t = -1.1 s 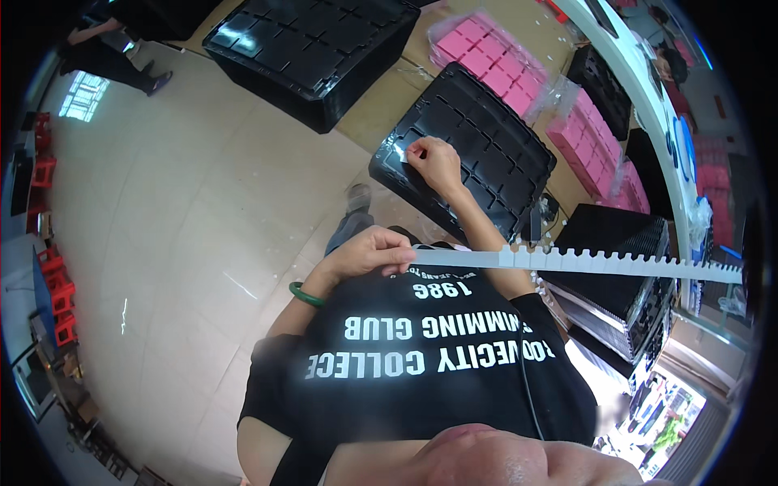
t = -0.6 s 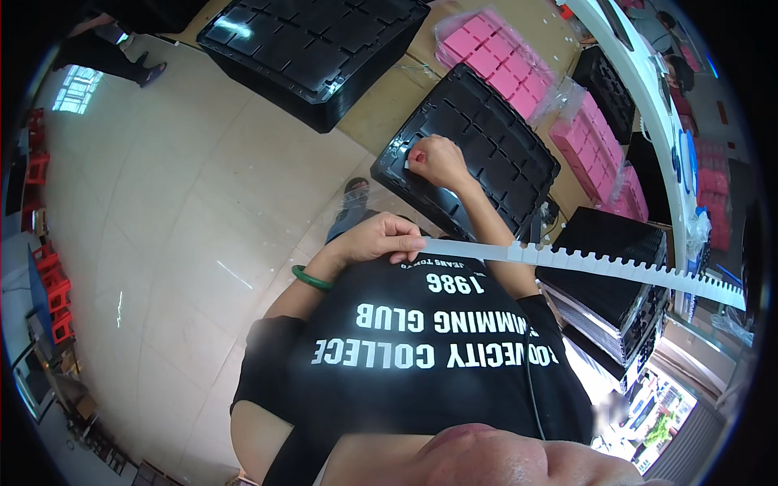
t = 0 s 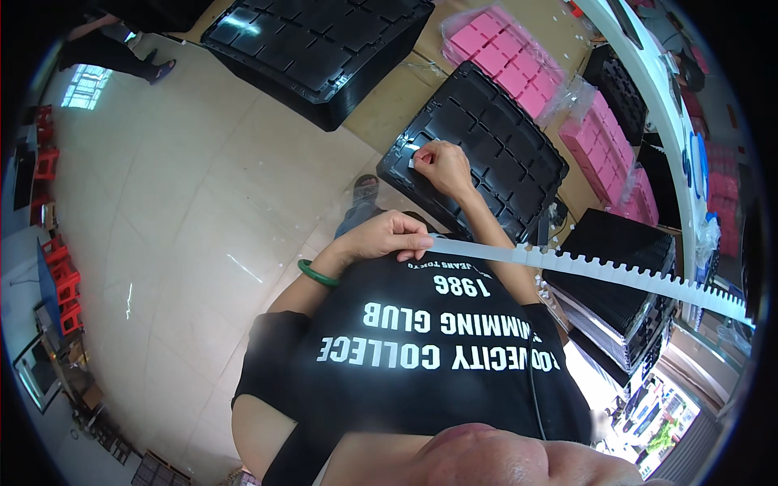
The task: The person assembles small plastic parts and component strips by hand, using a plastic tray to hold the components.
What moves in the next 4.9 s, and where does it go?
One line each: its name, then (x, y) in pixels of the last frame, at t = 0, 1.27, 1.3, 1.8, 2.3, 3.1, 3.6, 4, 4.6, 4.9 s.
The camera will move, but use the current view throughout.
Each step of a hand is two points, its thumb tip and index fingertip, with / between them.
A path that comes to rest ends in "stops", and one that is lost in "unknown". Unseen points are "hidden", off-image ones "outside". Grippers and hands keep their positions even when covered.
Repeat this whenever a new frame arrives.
long white notched strip: (583, 269) (591, 268) (591, 268) (594, 261) (594, 262) (594, 261) (586, 267) (594, 275) (600, 275) (600, 284)
small white adhesive tab: (412, 163) (493, 118) (490, 108) (470, 91) (476, 93) (473, 91) (531, 198) (532, 203) (533, 211) (542, 165)
left hand: (432, 243)/(417, 260) (414, 232)/(404, 247) (416, 232)/(407, 247) (424, 225)/(413, 241) (425, 224)/(413, 240) (428, 227)/(416, 242) (433, 234)/(420, 248) (443, 245)/(430, 256) stops
right hand: (420, 161)/(422, 158) (504, 128)/(502, 129) (499, 113)/(498, 114) (476, 87)/(478, 86) (481, 92)/(483, 91) (477, 94)/(479, 93) (535, 201)/(533, 202) (526, 262)/(516, 245) (538, 213)/(535, 210) (547, 167)/(547, 165)

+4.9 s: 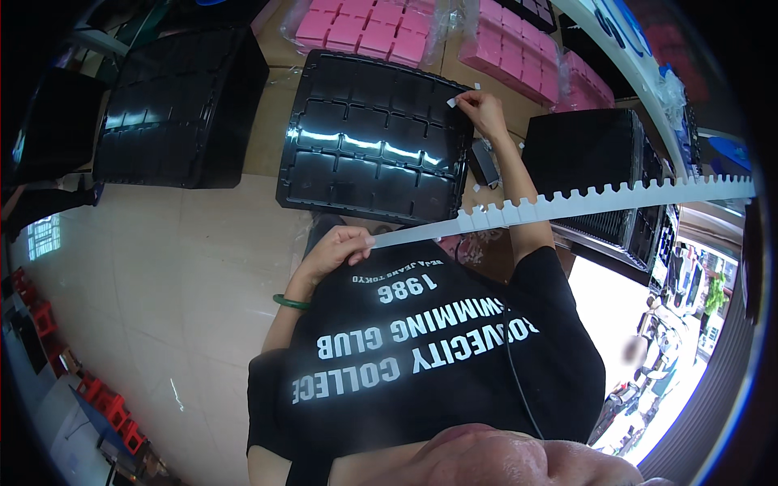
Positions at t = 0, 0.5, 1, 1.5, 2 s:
long white notched strip: (557, 209) (554, 203) (559, 194) (572, 173) (569, 147)
small white adhesive tab: (452, 102) (452, 101) (451, 96) (472, 129) hidden
left hand: (372, 239)/(366, 257) (370, 237)/(364, 255) (370, 233)/(364, 251) (396, 233)/(398, 240) (471, 204)/(469, 180)
right hand: (458, 102)/(458, 99) (457, 98)/(459, 95) (451, 101)/(454, 99) (478, 131)/(478, 131) (519, 235)/(520, 229)

